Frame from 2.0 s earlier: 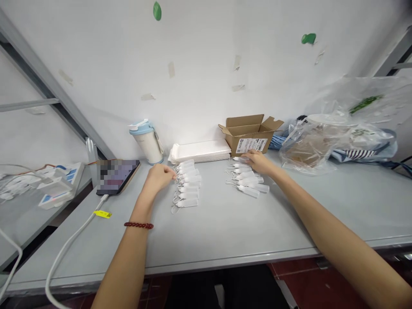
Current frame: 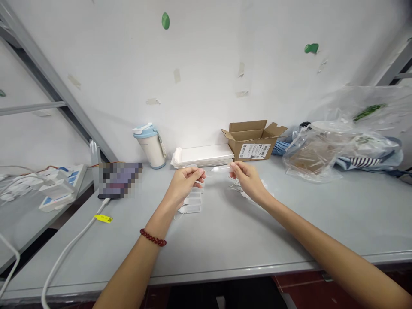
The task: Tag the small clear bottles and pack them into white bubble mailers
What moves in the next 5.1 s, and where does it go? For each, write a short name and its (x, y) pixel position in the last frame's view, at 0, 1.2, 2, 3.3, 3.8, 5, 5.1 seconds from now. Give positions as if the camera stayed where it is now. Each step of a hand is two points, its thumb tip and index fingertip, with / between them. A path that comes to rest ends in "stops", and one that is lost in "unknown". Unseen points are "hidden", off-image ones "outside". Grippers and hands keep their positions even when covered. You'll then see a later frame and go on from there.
small clear bottle with white cap: (221, 169) (221, 169) (219, 173) (220, 173) (199, 183) hidden hidden
left hand: (207, 168)/(206, 176) (207, 169)/(207, 176) (208, 172)/(207, 179) (211, 174)/(209, 180) (190, 180)/(185, 186) (203, 172)/(200, 184) (204, 172)/(200, 184)
right hand: (231, 163)/(232, 175) (231, 163)/(231, 178) (226, 167)/(232, 180) (227, 165)/(231, 183) (245, 166)/(242, 170) (247, 170)/(245, 168) (248, 165)/(244, 163)

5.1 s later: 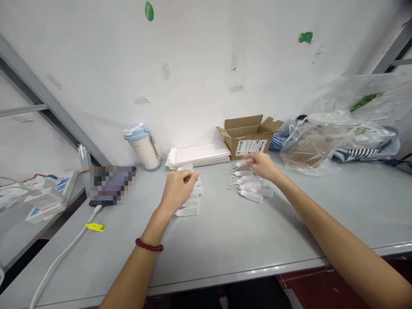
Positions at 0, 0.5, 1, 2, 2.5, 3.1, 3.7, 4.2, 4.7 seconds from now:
small clear bottle with white cap: (244, 163) (221, 166) (218, 170) (219, 169) (219, 176) (221, 177) (188, 180) (190, 194) (191, 196)
left hand: (199, 172)/(196, 185) (205, 176)/(204, 175) (205, 172)/(205, 173) (204, 171)/(205, 174) (208, 175)/(208, 178) (212, 180)/(210, 187) (177, 181)/(175, 186) (178, 196)/(173, 203) (176, 174)/(172, 184)
right hand: (245, 162)/(242, 160) (225, 162)/(224, 164) (223, 163)/(224, 169) (224, 163)/(225, 171) (224, 165)/(230, 176) (224, 162)/(233, 175) (243, 171)/(243, 170) (246, 174)/(244, 172) (244, 171)/(243, 172)

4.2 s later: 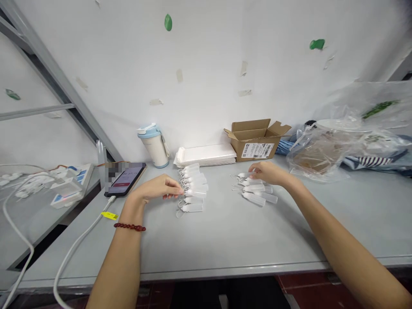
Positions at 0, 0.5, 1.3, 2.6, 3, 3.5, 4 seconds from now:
small clear bottle with white cap: (247, 175) (246, 174) (225, 169) (221, 173) stops
left hand: (185, 193)/(180, 199) (184, 172)/(180, 182) (205, 171)/(202, 163) (208, 172)/(207, 172) stops
right hand: (251, 176)/(249, 175) (250, 173)/(248, 175) (231, 170)/(231, 176) (229, 168)/(230, 181) (229, 167)/(232, 180) (230, 167)/(232, 180) (228, 170)/(235, 183)

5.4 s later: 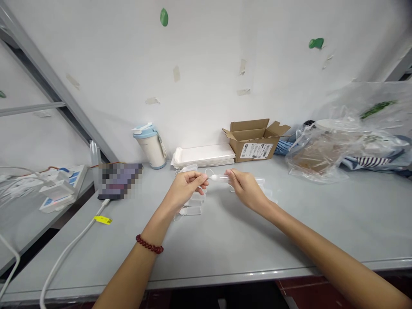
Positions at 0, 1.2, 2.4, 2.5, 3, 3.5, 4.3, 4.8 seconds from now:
small clear bottle with white cap: (220, 178) (218, 180) (190, 171) (193, 172) hidden hidden hidden hidden
small clear bottle with white cap: hidden hidden (252, 177) (251, 177) (229, 174) (226, 178) (226, 179) (224, 181)
left hand: (210, 175)/(209, 182) (206, 180)/(204, 185) (182, 170)/(184, 172) (188, 171)/(190, 172) (208, 178)/(207, 169) (210, 180)/(211, 179) (210, 178)/(211, 180) (211, 175)/(214, 179)
right hand: (227, 170)/(233, 184) (226, 171)/(233, 187) (250, 178)/(249, 179) (248, 178)/(248, 180) (225, 174)/(224, 176) (222, 176)/(218, 181) (222, 177)/(219, 183) (221, 178)/(217, 185)

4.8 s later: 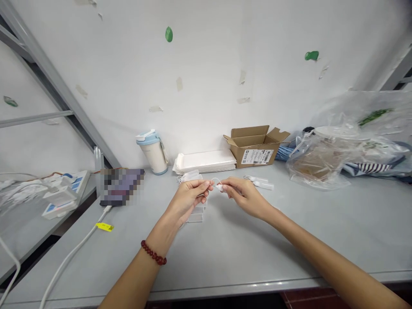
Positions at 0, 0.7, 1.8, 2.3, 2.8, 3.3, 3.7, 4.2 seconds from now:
small clear bottle with white cap: (226, 187) (224, 188) (224, 185) (224, 189) (224, 190) (197, 179) (194, 184) hidden
small clear bottle with white cap: (265, 185) (265, 185) (265, 185) (265, 185) (265, 185) (257, 182) (254, 180) (253, 180)
left hand: (213, 181)/(215, 185) (212, 181)/(215, 184) (212, 178)/(215, 182) (216, 184)/(215, 191) (213, 188)/(215, 191) (186, 180)/(185, 183) (186, 184)/(186, 188) (204, 182)/(208, 184)
right hand: (223, 185)/(218, 191) (222, 186)/(218, 193) (223, 182)/(218, 191) (223, 186)/(218, 192) (222, 186)/(219, 196) (244, 171)/(241, 171) (251, 175)/(249, 175) (250, 180)/(248, 180)

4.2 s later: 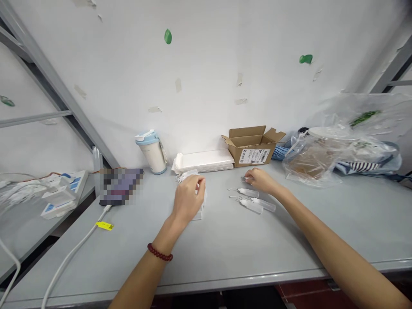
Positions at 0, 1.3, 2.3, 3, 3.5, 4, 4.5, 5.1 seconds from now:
small clear bottle with white cap: (250, 179) (227, 183) (224, 189) (225, 190) (222, 184) (211, 179) (200, 189) (198, 189)
left hand: (203, 181)/(207, 183) (217, 188)/(217, 190) (216, 186)/(217, 188) (216, 188)/(218, 192) (209, 180)/(209, 185) (198, 183)/(197, 186) (188, 188)/(190, 189) (185, 178)/(183, 183)
right hand: (248, 179)/(246, 179) (223, 183)/(219, 186) (220, 188)/(216, 189) (219, 188)/(221, 185) (219, 184)/(219, 182) (226, 181)/(225, 177) (262, 175)/(260, 171) (263, 175)/(259, 174)

